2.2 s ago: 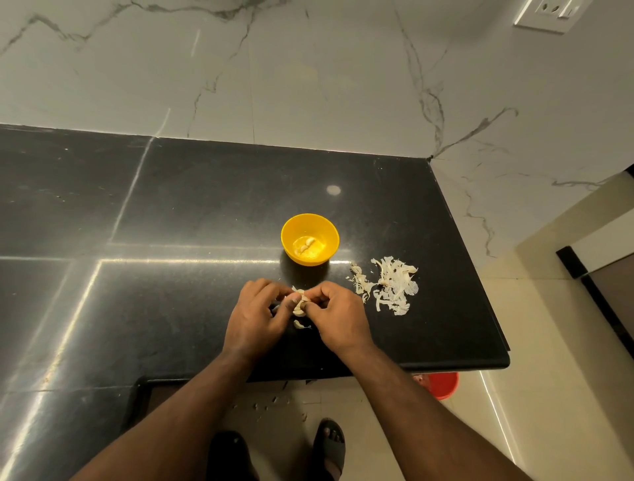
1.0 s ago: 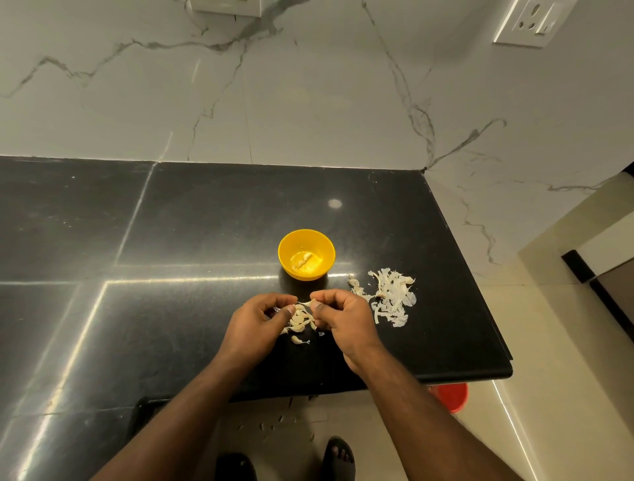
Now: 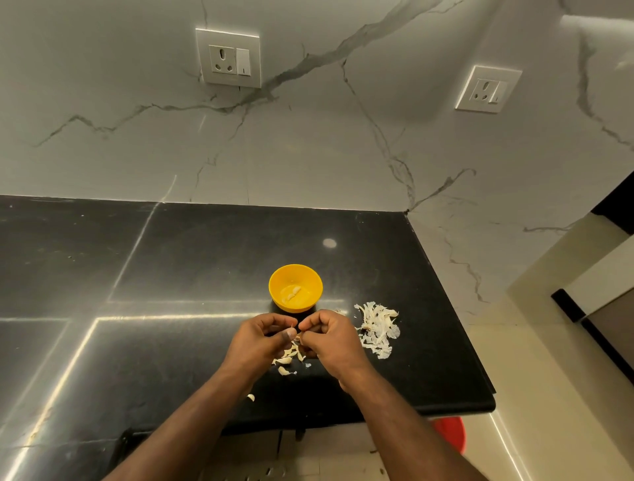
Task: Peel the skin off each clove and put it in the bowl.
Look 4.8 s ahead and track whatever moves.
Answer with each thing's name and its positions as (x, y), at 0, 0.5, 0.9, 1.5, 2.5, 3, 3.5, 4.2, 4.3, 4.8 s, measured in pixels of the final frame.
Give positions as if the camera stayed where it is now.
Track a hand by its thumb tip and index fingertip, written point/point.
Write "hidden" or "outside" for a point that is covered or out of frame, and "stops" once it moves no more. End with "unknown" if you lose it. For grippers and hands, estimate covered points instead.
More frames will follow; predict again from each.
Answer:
right hand: (303, 336)/(301, 329) (298, 337)/(300, 333) (298, 339)/(304, 336) (298, 334)/(299, 323) (298, 331)/(298, 325) (294, 330)/(294, 314) (286, 330)/(287, 326) (292, 331)/(289, 321) (292, 328)/(290, 321) (289, 324)/(289, 317)

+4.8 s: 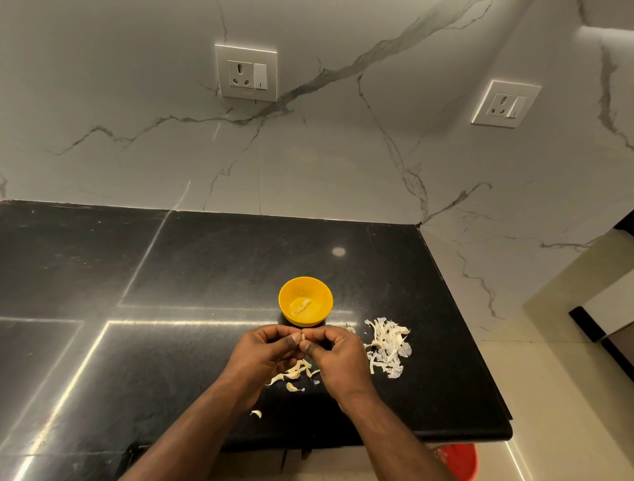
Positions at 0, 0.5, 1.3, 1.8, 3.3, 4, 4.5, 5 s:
left hand: (299, 338)/(303, 338) (302, 352)/(307, 340) (301, 351)/(306, 342) (298, 347)/(302, 339) stops
right hand: (299, 340)/(299, 333) (305, 344)/(310, 336) (306, 351)/(311, 335) (303, 344)/(308, 330) (351, 342)/(349, 332) (304, 346)/(303, 340) (301, 351)/(301, 350) (303, 339)/(304, 330)

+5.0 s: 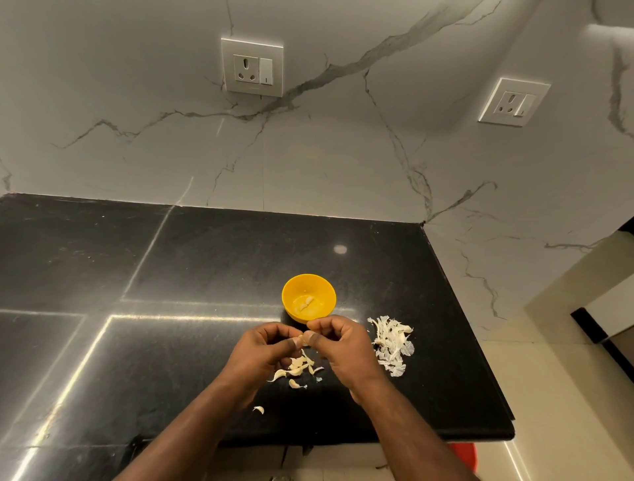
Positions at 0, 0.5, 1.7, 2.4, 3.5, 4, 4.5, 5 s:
garlic clove: (304, 339) (304, 339) (303, 345) (297, 338) (304, 340) (298, 341) (322, 340) (316, 302)
left hand: (299, 341)/(302, 339) (300, 344)/(303, 338) (305, 346)/(307, 339) (296, 340)/(302, 335) (301, 345)/(308, 335) (293, 345)/(300, 338) (288, 351)/(296, 343) (272, 358)/(273, 349)
right hand: (306, 336)/(307, 327) (307, 338)/(307, 324) (305, 340)/(301, 330) (341, 343)/(334, 329) (312, 342)/(307, 346) (353, 340)/(347, 335) (314, 346)/(315, 333) (315, 303)/(315, 290)

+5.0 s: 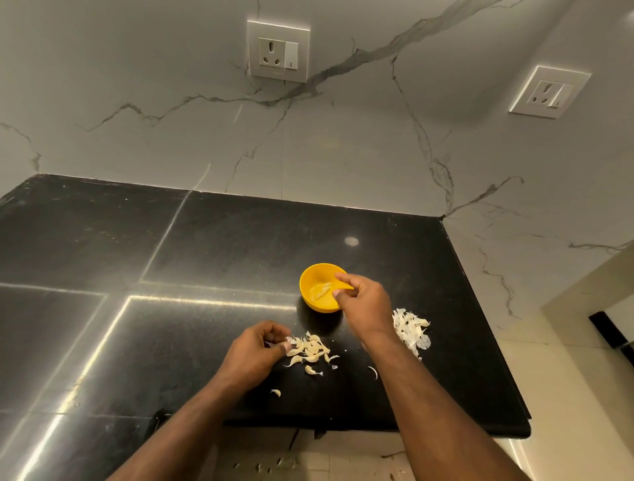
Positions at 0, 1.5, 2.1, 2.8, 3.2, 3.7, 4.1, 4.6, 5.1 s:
garlic clove: hidden (329, 337) (313, 342) (318, 348) (318, 346) (318, 344) (333, 343) (342, 338) (340, 334)
left hand: (289, 344)/(291, 336) (326, 342)/(328, 347) (307, 343)/(313, 349) (290, 357)/(288, 351) (280, 383)/(279, 377) (312, 343)/(316, 343) (327, 344)/(334, 342) (338, 343)/(336, 340) (341, 336)/(341, 339)
right hand: (334, 292)/(334, 279) (325, 344)/(334, 330) (312, 348)/(318, 333) (318, 348)/(314, 338) (313, 359)/(315, 357) (319, 348)/(321, 350) (353, 350)/(351, 350) (345, 343)/(341, 335) (338, 336)/(340, 332)

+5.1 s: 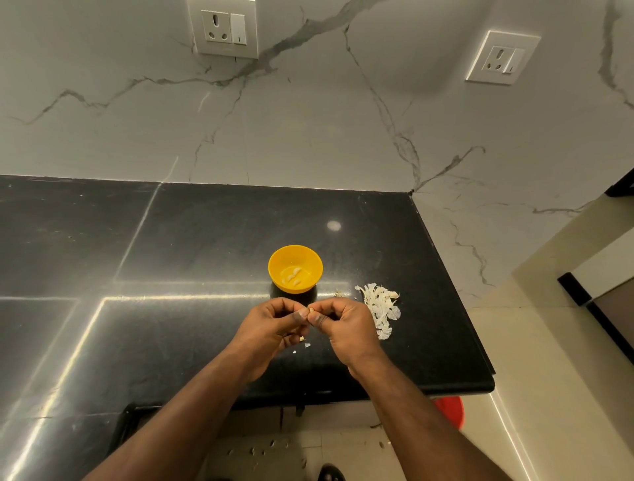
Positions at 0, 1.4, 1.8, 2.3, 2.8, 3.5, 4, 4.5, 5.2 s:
garlic clove: (307, 311) (300, 312) (299, 314) (297, 315) (298, 317) (292, 313) (296, 313) (292, 312) (283, 300)
left hand: (308, 314)/(309, 317) (299, 314)/(304, 311) (298, 320)/(296, 315) (298, 323)/(295, 316) (299, 324)/(298, 317) (294, 316)/(294, 312) (297, 318)/(294, 313) (288, 315)/(293, 310) (279, 301)/(283, 297)
right hand: (306, 314)/(307, 309) (304, 306)/(301, 307) (301, 312)/(303, 300) (300, 312)/(302, 300) (301, 318)/(300, 301) (334, 311)/(323, 307) (299, 311)/(301, 295) (297, 312)/(295, 295) (326, 306)/(321, 297)

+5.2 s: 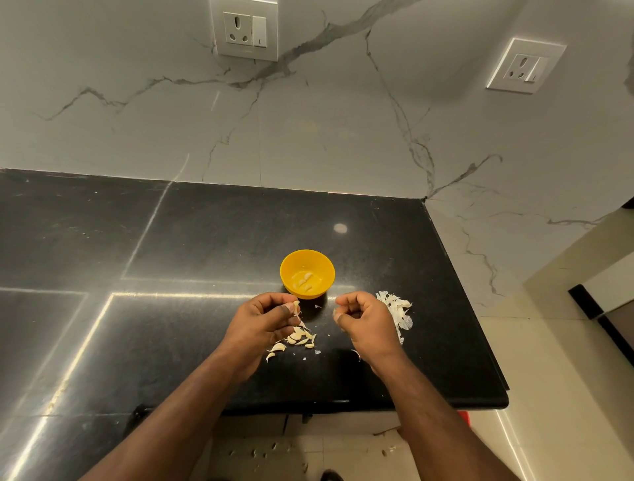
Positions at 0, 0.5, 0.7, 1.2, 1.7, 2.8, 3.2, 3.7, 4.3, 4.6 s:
garlic clove: (295, 306) (300, 316) (302, 317) (304, 319) (297, 306) (299, 314) (300, 315) (290, 312) (300, 312) (298, 314)
left hand: (291, 307)/(296, 303) (301, 316)/(305, 310) (305, 323)/(306, 313) (299, 321)/(306, 314) (295, 308)/(301, 302) (293, 316)/(292, 312) (295, 316)/(293, 313) (286, 314)/(294, 302) (296, 317)/(296, 311) (293, 319)/(294, 313)
right hand: (339, 313)/(334, 304) (301, 315)/(306, 301) (300, 320)/(307, 305) (306, 325)/(309, 312) (306, 326)/(312, 315) (300, 317)/(299, 309) (305, 317)/(305, 316) (311, 328)/(312, 329) (307, 316)/(304, 312) (303, 315)/(300, 314)

